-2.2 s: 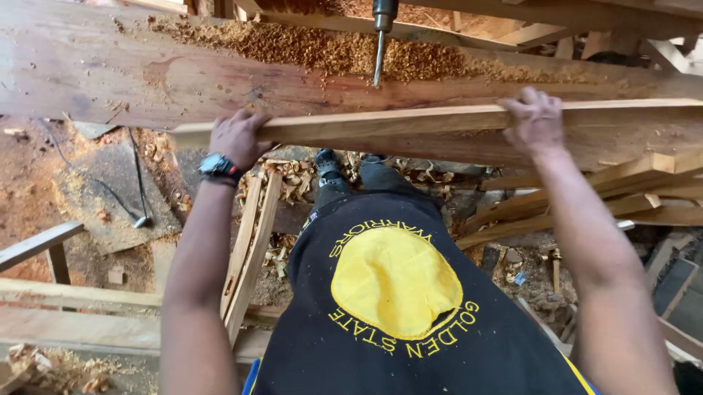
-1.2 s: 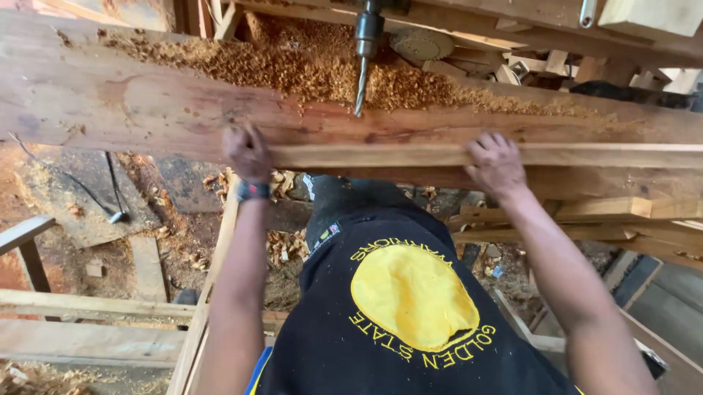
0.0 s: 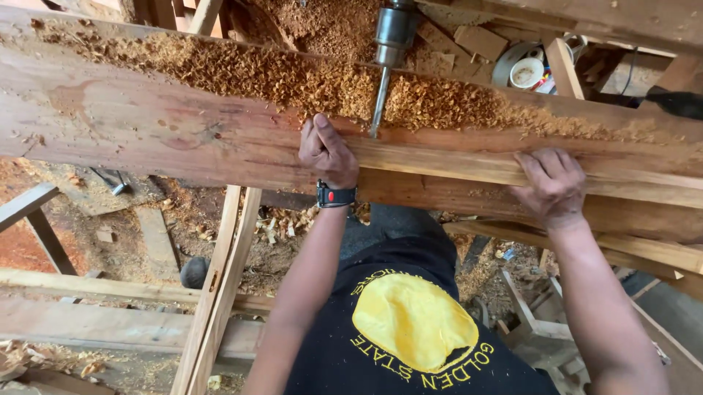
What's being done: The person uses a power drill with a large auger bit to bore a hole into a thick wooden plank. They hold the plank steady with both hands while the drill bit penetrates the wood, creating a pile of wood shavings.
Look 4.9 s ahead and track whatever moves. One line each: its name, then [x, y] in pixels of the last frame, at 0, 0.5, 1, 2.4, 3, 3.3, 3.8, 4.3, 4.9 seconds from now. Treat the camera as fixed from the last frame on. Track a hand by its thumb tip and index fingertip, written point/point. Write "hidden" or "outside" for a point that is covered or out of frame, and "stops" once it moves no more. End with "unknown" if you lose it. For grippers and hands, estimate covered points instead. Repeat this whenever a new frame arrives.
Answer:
long light wooden slat: [507, 168] [509, 164] [508, 159] [486, 156] [482, 153] [486, 147] [484, 146] [477, 157] [476, 151]
left hand: [319, 122]/[338, 141] [332, 113]/[350, 135] [329, 113]/[352, 126] [334, 111]/[353, 137] [335, 104]/[350, 130] [338, 96]/[354, 120] [349, 90]/[360, 119] [329, 111]/[341, 138] [328, 107]/[338, 137]
right hand: [495, 177]/[520, 151] [494, 176]/[525, 150] [459, 172]/[474, 145] [458, 160]/[474, 145] [453, 171]/[478, 141] [454, 166]/[480, 135] [448, 157]/[482, 131] [441, 167]/[467, 142] [443, 165]/[467, 139]

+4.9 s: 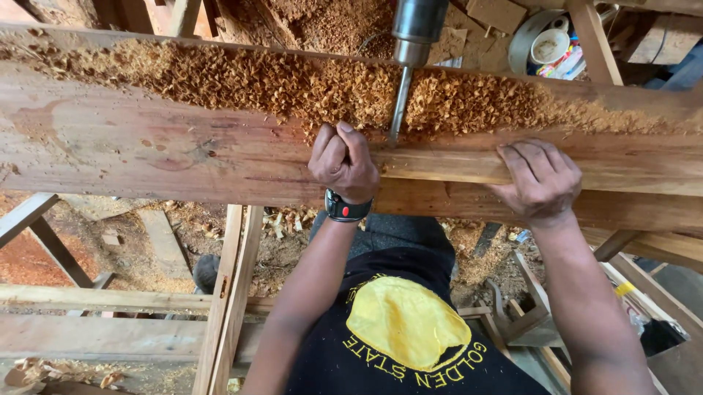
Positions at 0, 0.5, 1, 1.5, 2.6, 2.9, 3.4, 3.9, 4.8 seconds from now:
long light wooden slat: [521, 169] [516, 167] [523, 164] [526, 155] [517, 169] [515, 170] [518, 167] [523, 158] [517, 172]
left hand: [340, 124]/[353, 158] [340, 123]/[352, 157] [342, 116]/[353, 153] [346, 104]/[362, 138] [332, 120]/[348, 159] [331, 120]/[350, 157] [334, 118]/[351, 155] [337, 106]/[355, 142] [334, 131]/[351, 161]
right hand: [477, 181]/[503, 148] [473, 177]/[505, 147] [479, 180]/[508, 144] [475, 166]/[513, 135] [473, 170]/[493, 152] [474, 170]/[492, 153] [477, 169]/[496, 150] [485, 154]/[501, 142] [472, 170]/[489, 157]

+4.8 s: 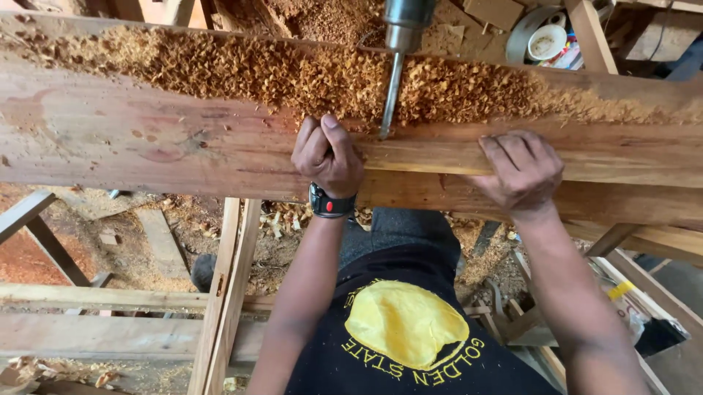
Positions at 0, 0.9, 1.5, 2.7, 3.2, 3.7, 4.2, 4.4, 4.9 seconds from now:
long light wooden slat: [511, 159] [508, 159] [506, 156] [493, 170] [489, 159] [500, 159] [501, 154] [502, 148] [498, 158]
left hand: [325, 117]/[343, 150] [321, 114]/[341, 148] [321, 107]/[339, 144] [311, 125]/[327, 161] [309, 120]/[324, 156] [310, 113]/[327, 151] [313, 105]/[331, 143] [313, 96]/[334, 134] [314, 110]/[332, 138]
right hand: [466, 159]/[483, 146] [462, 159]/[483, 144] [464, 156]/[485, 142] [447, 168]/[469, 152] [451, 163]/[469, 147] [448, 159]/[472, 143] [452, 158]/[476, 138] [456, 147]/[480, 135] [458, 148]/[478, 144]

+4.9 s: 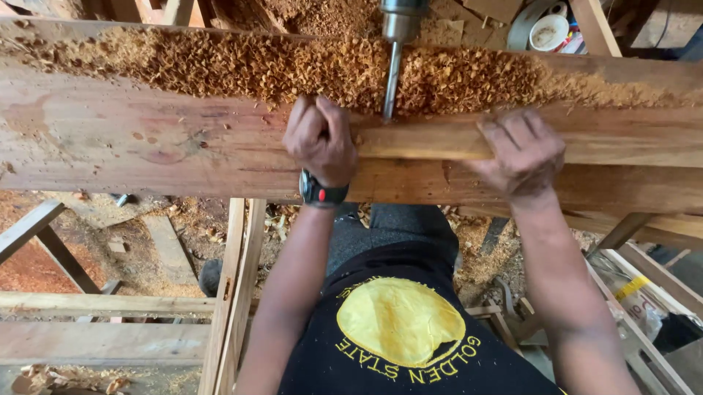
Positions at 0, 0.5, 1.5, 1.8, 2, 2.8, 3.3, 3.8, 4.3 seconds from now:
long light wooden slat: [507, 142] [497, 146] [497, 141] [496, 142] [496, 142] [491, 139] [488, 143] [491, 140] [489, 135]
left hand: [315, 99]/[335, 128] [299, 109]/[314, 147] [295, 100]/[314, 137] [296, 99]/[315, 137] [296, 99]/[314, 137] [296, 98]/[314, 136] [295, 101]/[313, 142] [296, 96]/[313, 134] [294, 88]/[316, 125]
right hand: [465, 134]/[486, 129] [443, 152]/[466, 133] [436, 149]/[466, 127] [435, 155]/[469, 129] [435, 154]/[468, 128] [442, 144]/[465, 126] [441, 142]/[463, 126] [436, 146]/[466, 128] [446, 132]/[468, 123]

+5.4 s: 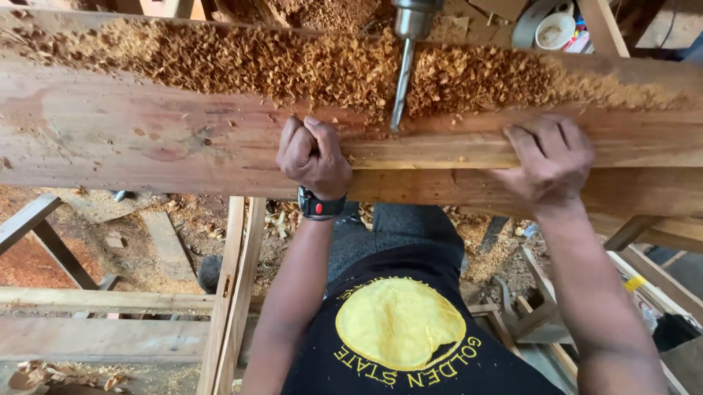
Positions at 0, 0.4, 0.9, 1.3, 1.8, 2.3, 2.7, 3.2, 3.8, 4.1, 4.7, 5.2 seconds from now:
long light wooden slat: [503, 151] [507, 144] [509, 143] [507, 141] [505, 133] [507, 140] [504, 125] [509, 144] [523, 128] [514, 142] stops
left hand: [306, 119]/[321, 156] [312, 107]/[327, 146] [311, 105]/[325, 142] [310, 101]/[326, 138] [304, 86]/[322, 126] [313, 114]/[334, 141] [304, 86]/[316, 127] [319, 120]/[335, 149] [324, 85]/[335, 126] [321, 110]/[336, 145] [324, 97]/[339, 129] [317, 99]/[333, 133]
right hand: [470, 163]/[514, 127] [476, 155]/[521, 124] [473, 150]/[520, 125] [473, 157]/[521, 122] [493, 118]/[518, 119] [489, 136]/[524, 121] [477, 144]/[521, 109] [479, 147]/[524, 121] [488, 140]/[534, 112] [486, 165]/[526, 127] [491, 154]/[530, 121] [477, 148]/[526, 119]

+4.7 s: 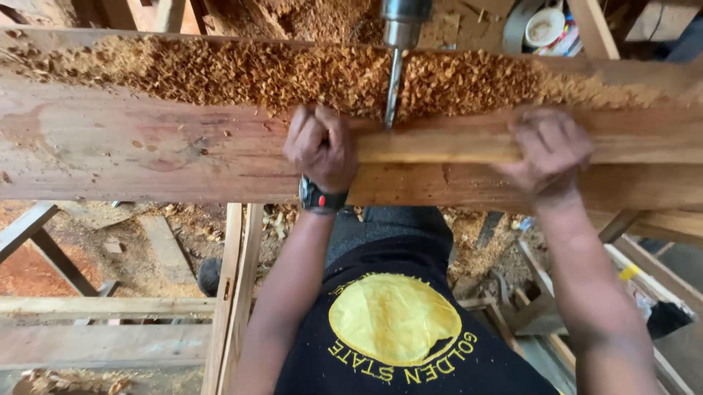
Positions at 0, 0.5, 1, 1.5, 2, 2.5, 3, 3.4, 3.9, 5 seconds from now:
left hand: [317, 109]/[333, 138] [310, 111]/[328, 143] [310, 96]/[323, 136] [313, 94]/[325, 131] [307, 93]/[321, 131] [317, 118]/[333, 146] [312, 94]/[333, 126] [318, 98]/[338, 132] [329, 118]/[346, 146] [330, 102]/[346, 134]
right hand: [480, 157]/[517, 125] [466, 152]/[513, 123] [467, 147]/[514, 121] [467, 152]/[510, 123] [460, 148]/[503, 116] [469, 156]/[509, 120] [467, 142]/[509, 118] [472, 146]/[516, 120] [488, 164]/[520, 123] [497, 132]/[519, 120]

